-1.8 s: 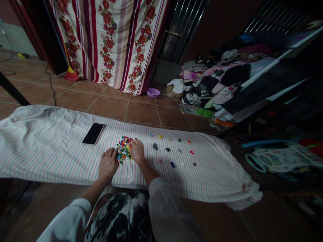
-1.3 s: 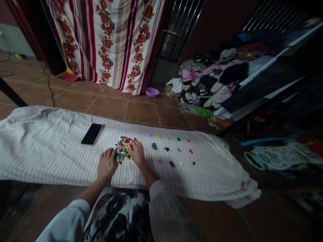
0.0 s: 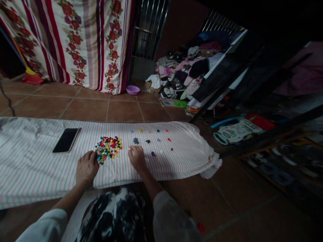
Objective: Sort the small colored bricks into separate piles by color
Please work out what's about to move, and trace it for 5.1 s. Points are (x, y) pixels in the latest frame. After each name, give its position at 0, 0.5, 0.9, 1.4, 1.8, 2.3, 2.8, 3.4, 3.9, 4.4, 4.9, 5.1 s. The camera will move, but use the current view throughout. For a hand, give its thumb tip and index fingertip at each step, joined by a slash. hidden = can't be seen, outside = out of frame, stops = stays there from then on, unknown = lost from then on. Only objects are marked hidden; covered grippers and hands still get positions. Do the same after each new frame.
small white brick: (130, 148) (163, 151) stops
right hand: (130, 150)/(128, 149) (164, 152)/(162, 150) (165, 154)/(163, 153) (162, 154)/(162, 150) (162, 152)/(160, 151) (163, 152)/(161, 150) (158, 149)/(155, 147) (119, 152)/(117, 149) (118, 150)/(115, 150) (115, 150)/(113, 151) stops

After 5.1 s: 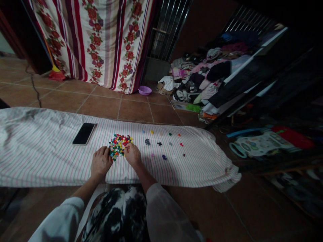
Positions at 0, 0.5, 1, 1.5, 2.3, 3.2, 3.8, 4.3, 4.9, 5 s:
small brown brick: (126, 148) (133, 148) (151, 152) (182, 156) stops
right hand: (127, 149)/(126, 148) (134, 151)/(131, 149) (152, 153)/(149, 150) (183, 159)/(181, 156) (185, 158)/(185, 155) (186, 156)/(183, 153) (165, 146)/(160, 143) (118, 158)/(115, 156) (112, 154)/(112, 155) (112, 154)/(112, 154)

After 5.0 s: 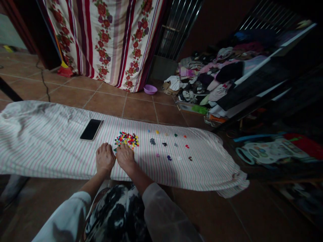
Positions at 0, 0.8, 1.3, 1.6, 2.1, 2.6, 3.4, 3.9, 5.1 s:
small light blue brick: hidden hidden (130, 140) (149, 132) stops
right hand: (118, 152)/(117, 151) (116, 151)/(116, 150) (130, 142)/(130, 141) (148, 135)/(147, 133) (152, 132)/(150, 131) (151, 132)/(148, 131) (142, 132)/(138, 132) (123, 132)/(121, 132) (120, 133)/(119, 133)

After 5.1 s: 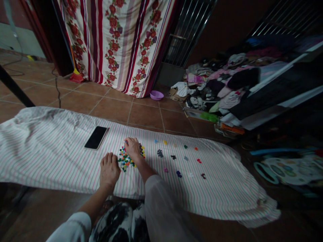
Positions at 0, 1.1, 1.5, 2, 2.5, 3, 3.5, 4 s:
right hand: (125, 143)/(124, 142) (157, 144)/(156, 140) (155, 143)/(154, 140) (154, 142)/(152, 140) (155, 142)/(153, 139) (151, 145)/(147, 143) (147, 153)/(143, 152) (145, 154)/(142, 151)

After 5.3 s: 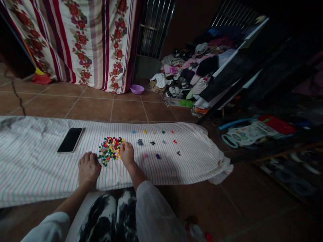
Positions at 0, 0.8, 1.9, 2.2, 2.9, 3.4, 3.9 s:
small lime green brick: hidden hidden (121, 138) (131, 141) (130, 143) stops
right hand: (123, 145)/(121, 145) (115, 142)/(114, 141) (121, 139)/(120, 138) (132, 144)/(130, 142) (132, 146)/(129, 144) stops

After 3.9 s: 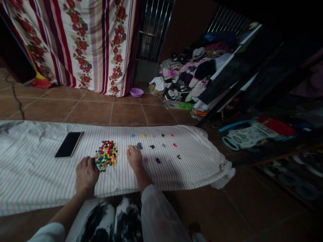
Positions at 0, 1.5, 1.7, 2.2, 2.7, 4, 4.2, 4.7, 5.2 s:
right hand: (129, 151)/(128, 148) (131, 153)/(129, 146) (132, 153)/(131, 145) (133, 153)/(131, 144) (134, 152)/(132, 144) (122, 161)/(119, 159) (119, 161)/(115, 159) (109, 156)/(106, 155) (106, 152)/(101, 153)

